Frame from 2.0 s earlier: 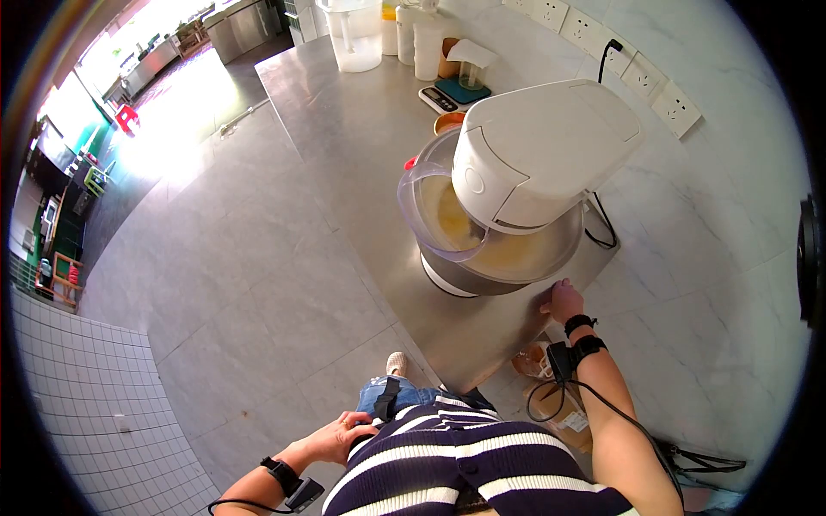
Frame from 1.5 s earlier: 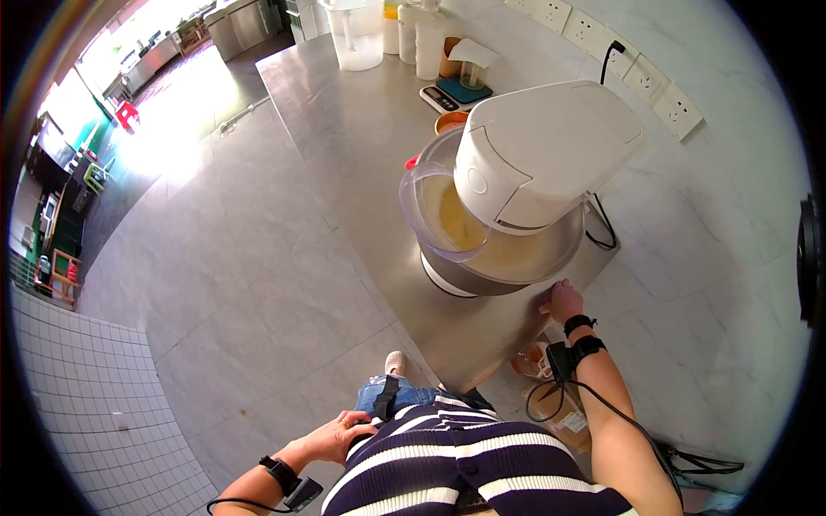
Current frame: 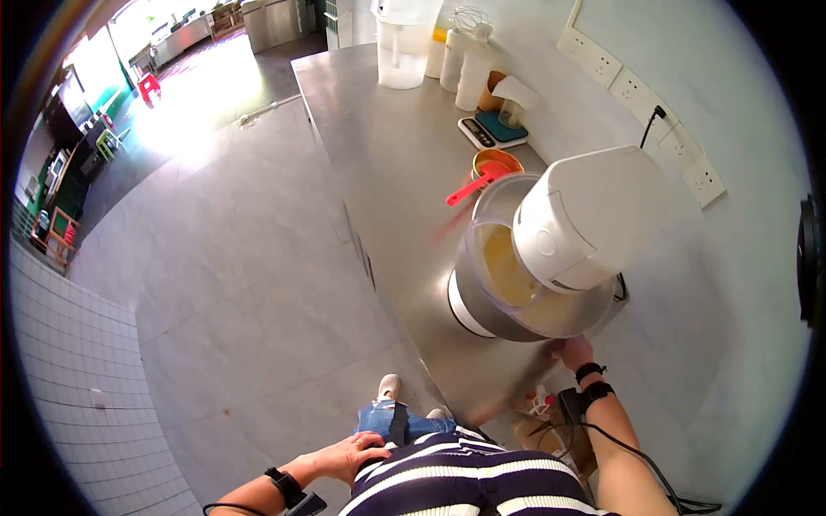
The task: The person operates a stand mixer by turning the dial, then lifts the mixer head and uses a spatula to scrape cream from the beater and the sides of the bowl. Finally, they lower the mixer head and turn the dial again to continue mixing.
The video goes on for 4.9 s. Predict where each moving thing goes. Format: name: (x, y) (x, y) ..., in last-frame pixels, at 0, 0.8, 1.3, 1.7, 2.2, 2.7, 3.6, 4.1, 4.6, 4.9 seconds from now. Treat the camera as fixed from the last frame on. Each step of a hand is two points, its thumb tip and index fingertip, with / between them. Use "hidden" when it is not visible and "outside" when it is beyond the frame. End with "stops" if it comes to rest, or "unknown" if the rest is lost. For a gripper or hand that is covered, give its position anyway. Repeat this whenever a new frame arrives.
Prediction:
left hand: (363, 487)/(392, 455) (368, 464)/(390, 445) (371, 469)/(387, 452) (379, 464)/(391, 449) (374, 466)/(387, 450) (378, 465)/(390, 451) (372, 474)/(391, 453) stops

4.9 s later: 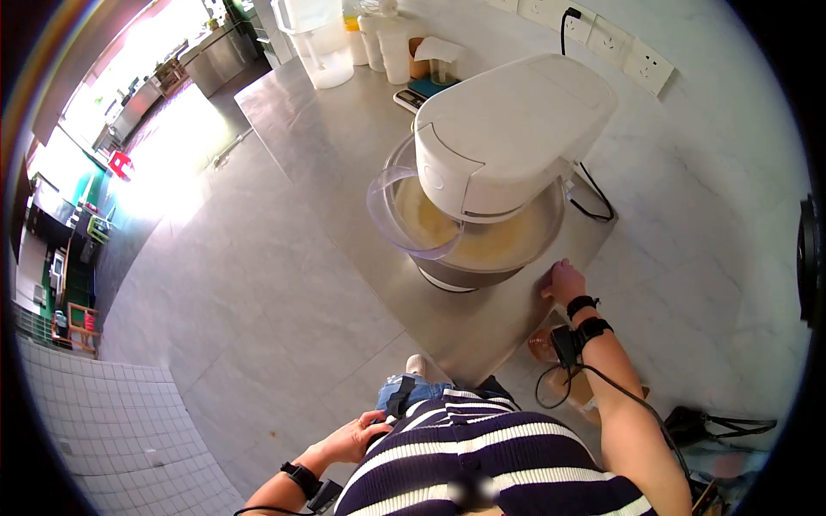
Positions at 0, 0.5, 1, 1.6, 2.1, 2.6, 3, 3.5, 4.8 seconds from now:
left hand: (382, 454)/(393, 431) (381, 449)/(392, 430) (378, 442)/(393, 413) (371, 431)/(391, 404) (367, 439)/(390, 405) (372, 458)/(393, 420) (389, 460)/(397, 438) (393, 452)/(398, 433) (395, 447)/(399, 434)
right hand: (546, 294)/(558, 272) (546, 293)/(558, 270) (556, 303)/(566, 282) (564, 316)/(575, 297) (564, 316)/(574, 298) (556, 307)/(565, 289) (547, 294)/(558, 274) (545, 288)/(556, 267) (543, 288)/(555, 268)

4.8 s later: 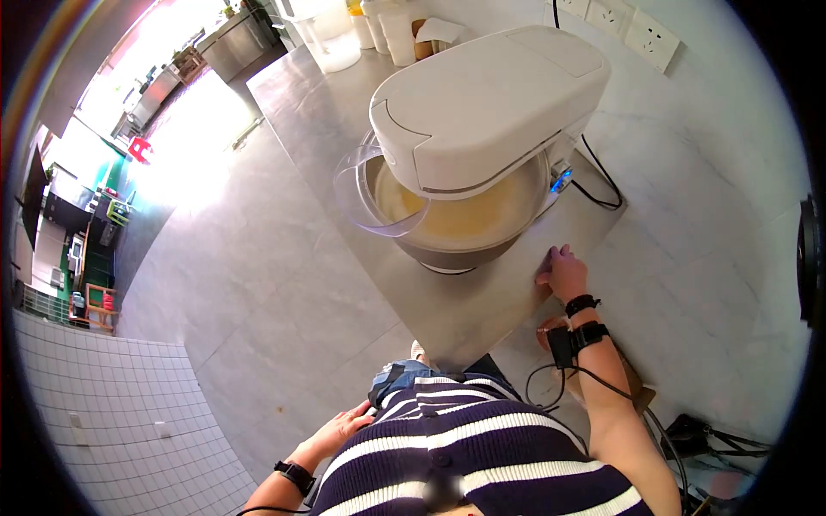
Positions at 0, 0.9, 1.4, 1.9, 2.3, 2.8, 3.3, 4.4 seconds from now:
left hand: (366, 433)/(373, 420) (366, 434)/(373, 418) (366, 426)/(371, 408) (364, 419)/(370, 407) (366, 420)/(373, 405) (362, 433)/(370, 412) (373, 384)/(375, 363) (359, 407)/(358, 400)
right hand: (541, 279)/(555, 257) (541, 279)/(555, 256) (542, 279)/(556, 257) (543, 278)/(555, 256) (541, 278)/(556, 257) (549, 239)/(561, 225) (574, 173)/(558, 186) (555, 191)/(569, 177)

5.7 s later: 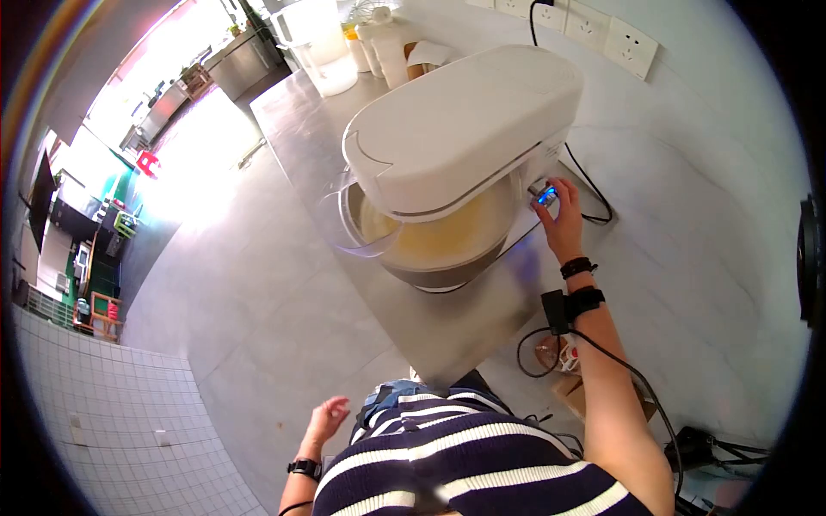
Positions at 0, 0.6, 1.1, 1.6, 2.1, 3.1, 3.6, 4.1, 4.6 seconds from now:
white stand mixer head: (458, 129) (458, 129) (478, 140) (488, 110) (517, 52) (531, 79) stops
red silicone spatula: hidden hidden hidden (307, 141) (307, 141) (282, 111) (244, 177) (322, 234) (359, 244)
left hand: (347, 411)/(344, 399) (327, 188)/(348, 138) (359, 176)/(381, 144) (389, 84)/(413, 62) outside (367, 164)/(373, 164) (367, 148)/(374, 146) (341, 184)/(352, 173) (341, 197)/(352, 188)
right hand: (539, 201)/(555, 180) (545, 202)/(547, 180) (547, 204)/(556, 191) (543, 206)/(550, 199) (553, 207)/(561, 202) (322, 192)/(324, 181) (182, 242)/(210, 246) (262, 326)/(273, 318) (278, 309)/(307, 302)

